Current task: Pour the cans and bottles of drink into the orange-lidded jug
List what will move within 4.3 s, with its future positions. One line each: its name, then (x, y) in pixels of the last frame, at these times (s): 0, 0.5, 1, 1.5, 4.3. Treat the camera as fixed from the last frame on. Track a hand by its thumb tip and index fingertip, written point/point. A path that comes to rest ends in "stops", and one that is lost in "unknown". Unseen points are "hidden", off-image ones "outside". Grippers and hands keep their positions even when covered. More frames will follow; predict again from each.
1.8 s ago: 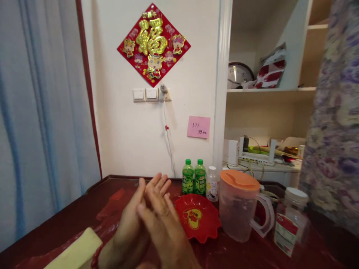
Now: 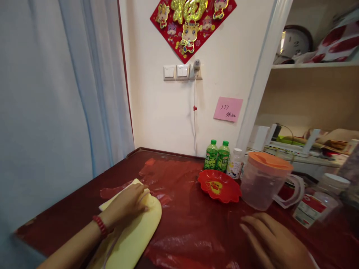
yellow cloth: (130, 228) (131, 208) (136, 199) (138, 201) (129, 232)
white cloth: hidden (301, 256) (301, 256) outside outside
left hand: (146, 204)/(149, 193) (143, 201)/(138, 208) (144, 204)/(147, 204) (146, 198)/(146, 202) (149, 201)/(149, 206)
right hand: (247, 231)/(243, 223) (146, 214)/(146, 205) (151, 211)/(154, 202) (285, 253)/(284, 250) (284, 257)/(284, 259)

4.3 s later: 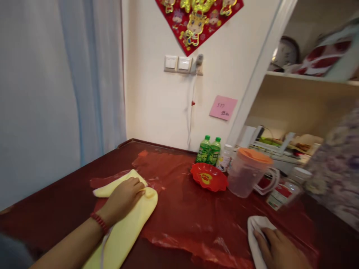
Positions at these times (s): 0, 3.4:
yellow cloth: (123, 218) (147, 184)
left hand: (144, 189)/(143, 194) (183, 144)/(184, 146)

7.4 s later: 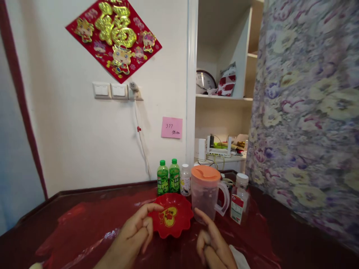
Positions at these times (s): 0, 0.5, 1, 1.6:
right hand: (199, 240)/(194, 210) (184, 220)/(181, 186) (178, 197)/(184, 162) (193, 197)/(197, 168)

